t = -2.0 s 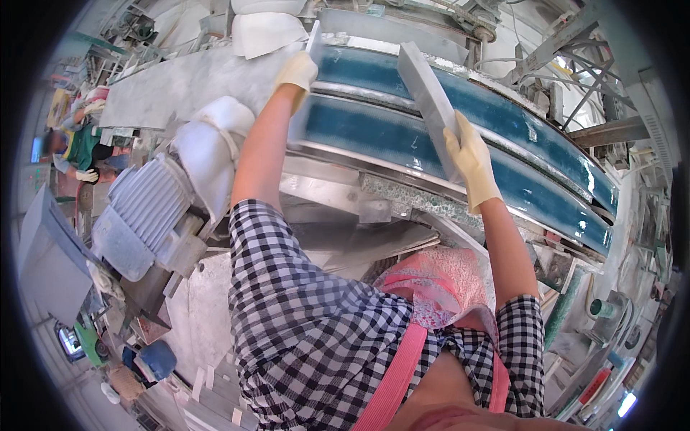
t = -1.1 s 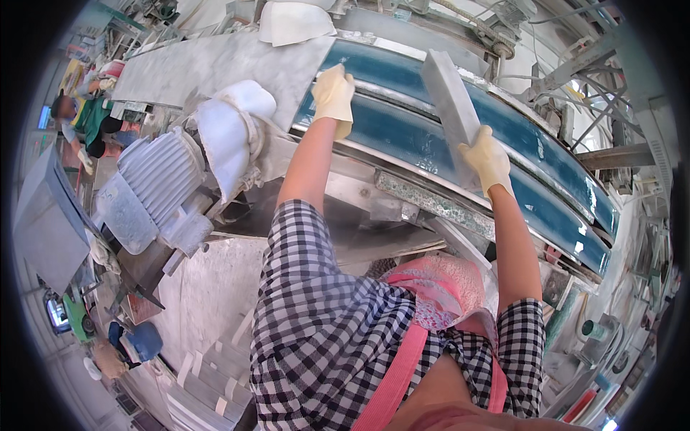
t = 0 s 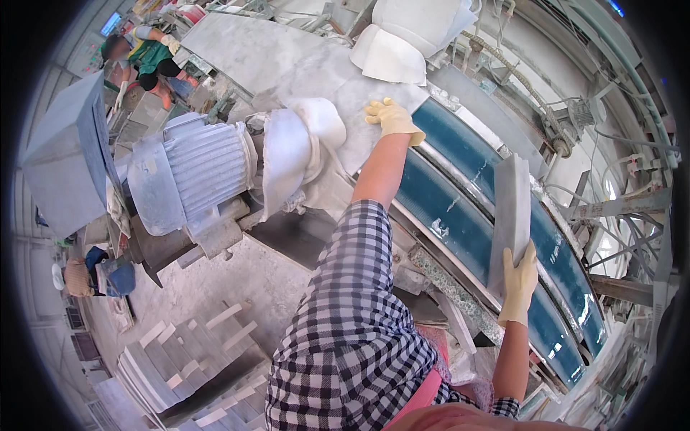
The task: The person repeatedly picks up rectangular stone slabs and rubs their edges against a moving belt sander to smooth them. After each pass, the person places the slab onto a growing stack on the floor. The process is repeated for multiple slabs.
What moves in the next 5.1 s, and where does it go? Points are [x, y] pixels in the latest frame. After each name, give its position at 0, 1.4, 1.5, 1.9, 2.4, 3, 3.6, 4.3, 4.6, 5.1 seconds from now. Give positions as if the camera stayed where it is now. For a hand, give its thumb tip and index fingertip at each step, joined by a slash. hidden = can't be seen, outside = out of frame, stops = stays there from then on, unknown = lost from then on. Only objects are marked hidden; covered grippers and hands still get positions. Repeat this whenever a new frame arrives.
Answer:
bundle of grey marble slabs: [511, 221] [516, 212] [518, 211] [519, 215] [506, 241] [513, 250] [503, 235] [504, 274] [472, 361] [388, 430]
grey rectangular marble slab: [379, 124] [504, 210] [518, 234] hidden hidden hidden hidden hidden hidden hidden
left hand: [403, 121]/[389, 103] [479, 164]/[482, 162] [497, 191]/[497, 186] [523, 208]/[520, 211] [467, 217]/[473, 183] [482, 229]/[493, 200] [462, 212]/[465, 169] [463, 233]/[485, 213] [477, 330]/[483, 315] outside/[426, 425]
right hand: [507, 250]/[531, 237] [514, 234]/[528, 237] [514, 232]/[528, 236] [506, 240]/[527, 236] [518, 290]/[538, 258] [523, 292]/[546, 283] [518, 286]/[544, 271] [520, 318]/[520, 311] [468, 393]/[454, 387] outside

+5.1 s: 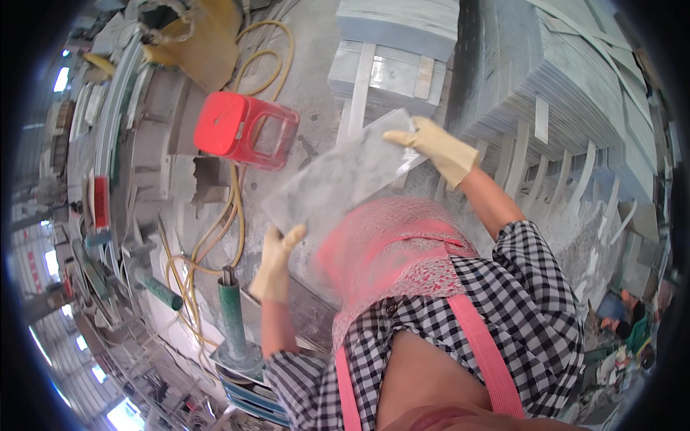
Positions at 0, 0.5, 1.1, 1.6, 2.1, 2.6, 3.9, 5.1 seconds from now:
bundle of grey marble slabs: [343, 176] [388, 27] [419, 37] [420, 46] [405, 45] [407, 42] [428, 69] [428, 69]
left hand: [305, 231]/[293, 212] [338, 56]/[338, 41] [370, 51]/[370, 46] [360, 27]/[357, 46] [349, 33]/[351, 38] [353, 48]/[351, 50] [364, 79]/[358, 75] [274, 203]/[272, 209]
right hand: [387, 140]/[384, 133] [444, 68]/[457, 56] [473, 66]/[477, 60] [480, 57]/[473, 67] [480, 64]/[471, 67] [461, 74]/[461, 78] [470, 120]/[481, 119] [427, 278]/[432, 280]

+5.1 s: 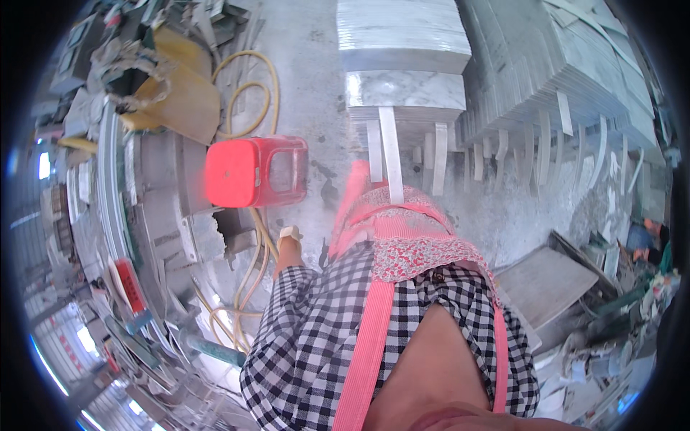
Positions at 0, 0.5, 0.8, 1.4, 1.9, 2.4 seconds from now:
left hand: [296, 224]/[297, 229] [313, 148]/[314, 144] [381, 112]/[368, 110] [453, 148]/[441, 154] [440, 143]/[428, 139] [345, 123]/[339, 118]
right hand: [468, 260]/[473, 260] [482, 160]/[478, 158] [508, 114]/[508, 112] [539, 154]/[540, 161] [500, 253]/[511, 249] [300, 292]/[294, 290]

